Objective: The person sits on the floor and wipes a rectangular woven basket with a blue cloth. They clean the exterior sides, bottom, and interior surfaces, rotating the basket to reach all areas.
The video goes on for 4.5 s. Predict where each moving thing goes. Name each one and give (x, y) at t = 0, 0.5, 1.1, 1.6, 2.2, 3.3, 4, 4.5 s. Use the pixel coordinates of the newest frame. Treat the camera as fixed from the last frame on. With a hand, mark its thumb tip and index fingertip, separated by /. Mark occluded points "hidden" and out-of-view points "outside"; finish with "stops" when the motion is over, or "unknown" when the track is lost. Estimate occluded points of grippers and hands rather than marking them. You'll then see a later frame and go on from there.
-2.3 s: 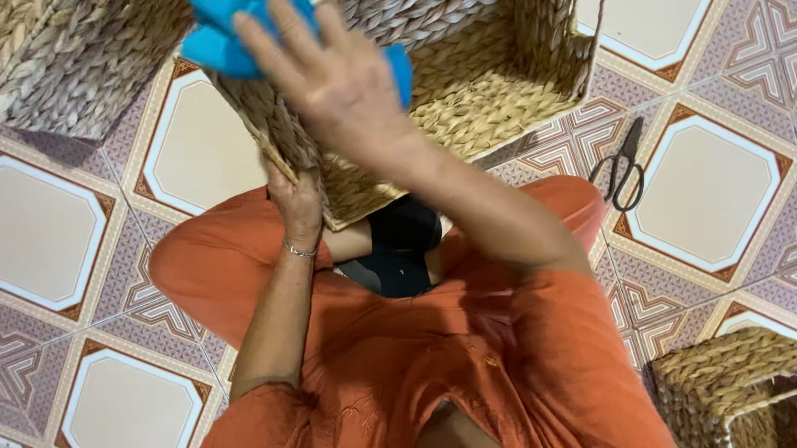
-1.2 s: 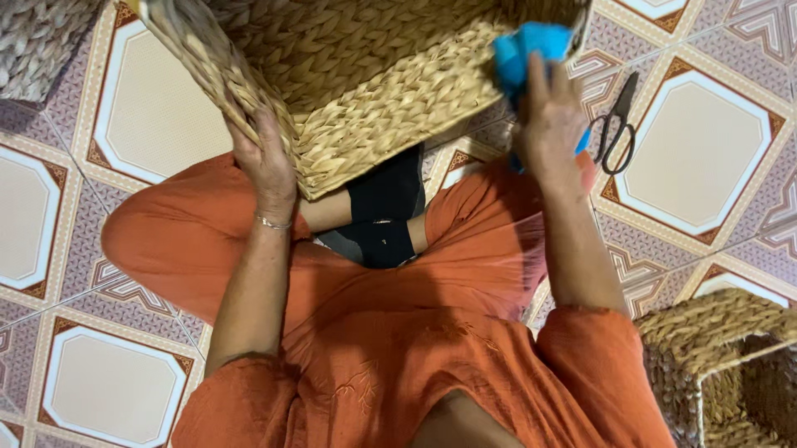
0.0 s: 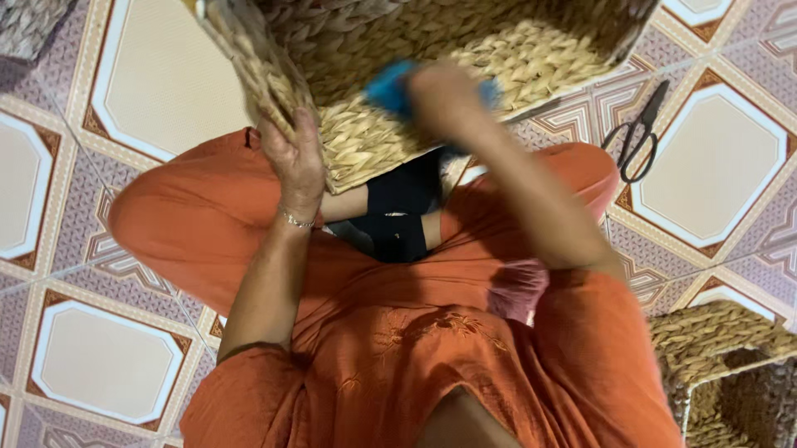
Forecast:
rectangular woven basket: (423, 56) (444, 63) (439, 60) (434, 53) (453, 29) outside outside outside
blue cloth: (405, 90) (434, 76) (554, 54) (339, 125) (414, 114) (555, 152) (531, 148) (532, 122)
left hand: (301, 110)/(287, 86) (311, 110)/(289, 81) (309, 100)/(290, 69) (294, 92)/(290, 77) (309, 92)/(242, 62) outside outside outside
right hand: (419, 112)/(414, 91) (436, 84)/(444, 71) (557, 32)/(560, 6) (352, 151)/(339, 123) (428, 135)/(417, 112) (571, 146)/(558, 122) (539, 137)/(536, 124) (544, 109)/(538, 94)

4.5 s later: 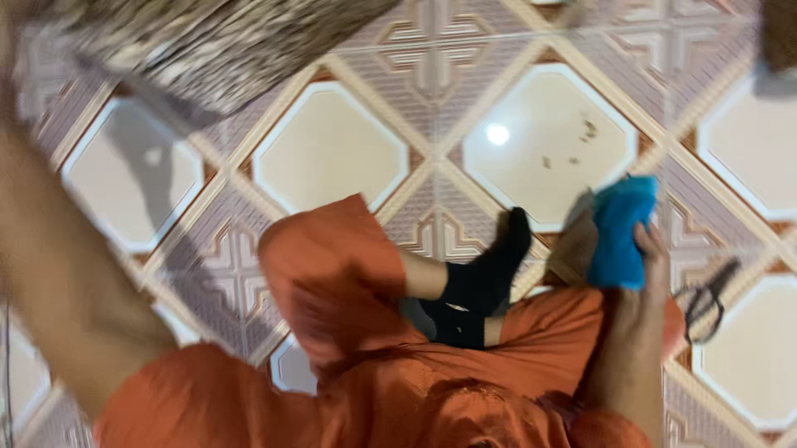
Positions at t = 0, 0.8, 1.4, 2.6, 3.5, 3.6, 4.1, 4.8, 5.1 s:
rectangular woven basket: hidden hidden (728, 111) (544, 123) (542, 105) (542, 102) (532, 101) (540, 94) (563, 93)
blue cloth: (621, 233) (653, 191) (677, 213) (722, 141) (522, 77) (380, 123) (781, 77) (795, 97) (526, 82)
right hand: (637, 223)/(632, 207) (681, 190)/(665, 178) (704, 214)/(690, 211) (676, 159)/(755, 120) (523, 133)/(530, 90) (418, 156)/(406, 122) (736, 95)/outside (746, 118)/outside (515, 120)/(538, 74)

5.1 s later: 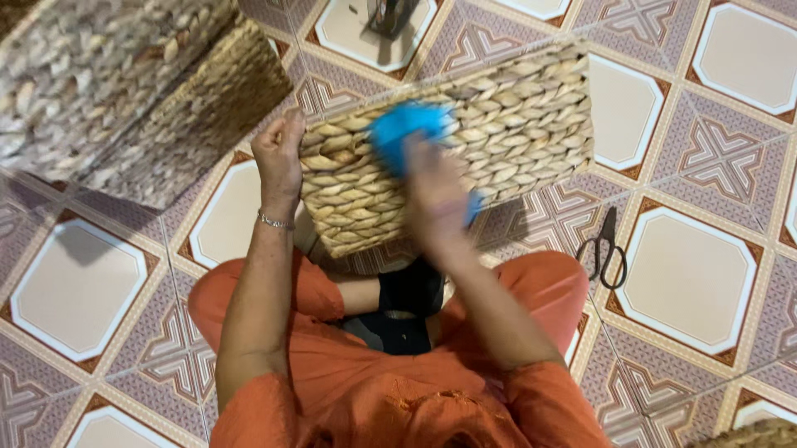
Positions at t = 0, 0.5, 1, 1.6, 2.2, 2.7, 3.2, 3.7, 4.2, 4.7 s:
rectangular woven basket: (448, 147) (434, 142) (431, 151) (421, 152) (419, 160) (428, 159) (431, 161) (422, 154) (437, 166) (450, 182)
blue cloth: (413, 143) (557, 106) (326, 207) (381, 180) (555, 113) (395, 146) (404, 170) (591, 146) (519, 208) (603, 194)
left hand: (298, 120)/(300, 144) (292, 114)/(295, 133) (276, 108)/(276, 126) (279, 119)/(280, 115) (265, 161)/(285, 132) (296, 165)/(292, 151) (289, 143)/(293, 138) (283, 118)/(292, 116) (282, 155)/(293, 139) (328, 207)/(320, 178)
right hand: (416, 169)/(417, 135) (550, 140)/(565, 100) (359, 231)/(341, 202) (396, 207)/(388, 179) (538, 130)/(560, 94) (430, 175)/(403, 146) (413, 199)/(405, 172) (584, 159)/(609, 126) (521, 235)/(533, 202) (597, 191)/(619, 163)

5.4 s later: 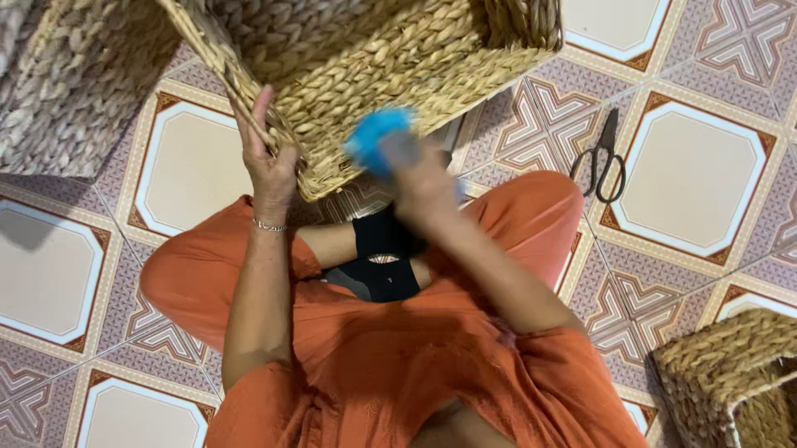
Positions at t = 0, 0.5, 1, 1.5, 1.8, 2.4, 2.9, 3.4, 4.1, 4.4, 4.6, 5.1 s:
rectangular woven basket: (380, 68) (374, 97) (403, 98) (412, 97) (415, 94) (385, 92) (376, 97) (379, 94) (379, 93) (394, 85) (375, 81) (396, 58)
blue cloth: (386, 143) (531, 80) (441, 129) (445, 128) (444, 125) (361, 169) (506, 92) (401, 158) (418, 100) (367, 151) (558, 79) (295, 65)
left hand: (288, 142)/(250, 89) (294, 148)/(256, 108) (300, 146)/(238, 120) (349, 191)/(339, 162) (340, 185)/(344, 174) (344, 200)/(340, 194) (351, 198)/(344, 190) (307, 165)/(275, 144) (234, 77)/(184, 50) (250, 76)/(214, 44) (256, 76)/(222, 44) (255, 94)/(219, 60)
right hand: (414, 177)/(391, 141) (523, 102)/(533, 60) (446, 153)/(442, 113) (451, 148)/(449, 112) (449, 150)/(448, 112) (395, 195)/(372, 159) (499, 126)/(503, 88) (415, 180)/(406, 142) (413, 117)/(423, 99) (372, 155)/(364, 121) (544, 82)/(560, 41) (347, 107)/(308, 61)

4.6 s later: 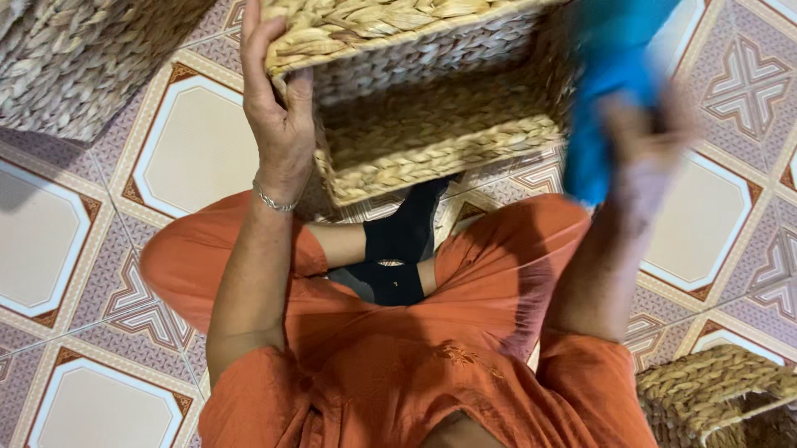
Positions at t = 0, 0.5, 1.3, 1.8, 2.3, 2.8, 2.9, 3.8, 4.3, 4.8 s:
rectangular woven basket: (430, 87) (441, 65) (502, 44) (468, 47) (474, 40) (460, 35) (476, 37) (485, 47) (458, 41) (446, 67)
blue cloth: (610, 106) (352, 62) (543, 19) (609, 57) (315, 42) (590, 17) (508, 23) (538, 37) outside (382, 27)
black metal scissors: (618, 184) (618, 184) (618, 184) (618, 184) (618, 184) (618, 184) (618, 184) (618, 184) (618, 184) (616, 205)
left hand: (310, 69)/(283, 33) (302, 87)/(276, 50) (359, 33)/(353, 6) (331, 90)/(325, 60) (340, 96)/(301, 46) (310, 87)/(287, 49) (312, 89)/(283, 47) (306, 76)/(280, 33) (364, 118)/(319, 52) (399, 117)/(434, 68)
right hand: (596, 107)/(617, 69) (402, 111)/(380, 62) (560, 52)/outside (610, 84)/(631, 30) (342, 69)/(328, 34) (597, 2)/outside (497, 2)/outside (524, 69)/(537, 23) (379, 57)/outside (637, 184)/(648, 175)

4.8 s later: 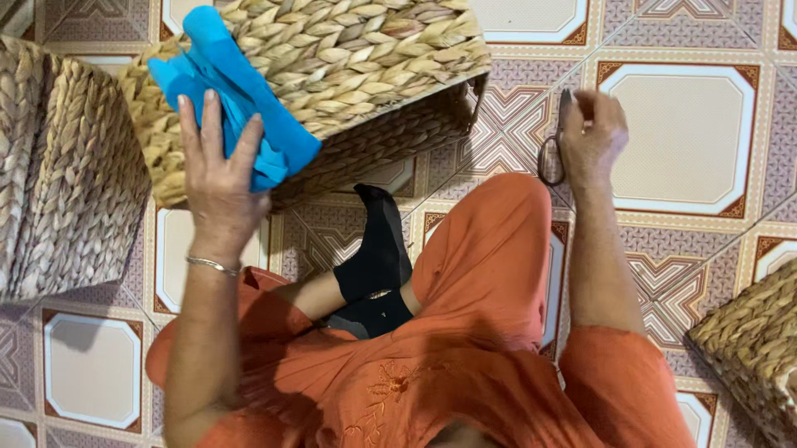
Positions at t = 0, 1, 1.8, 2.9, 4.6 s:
rectangular woven basket: (311, 90) (311, 90) (311, 90) (311, 90) (350, 88)
blue cloth: (234, 102) (233, 121) (233, 121) (233, 121) (176, 155)
black metal scissors: (559, 139) (578, 144) (518, 109) (521, 104) (544, 144)
left hand: (269, 172)/(258, 125) (440, 60)/(447, 42) (457, 61)/(468, 57) (460, 62)/(469, 55) (127, 119)/(128, 108)
right hand: (564, 110)/(570, 96) (559, 147)/(592, 131) (507, 144)/(519, 90) (506, 135)/(516, 84) (477, 127)/(487, 68)

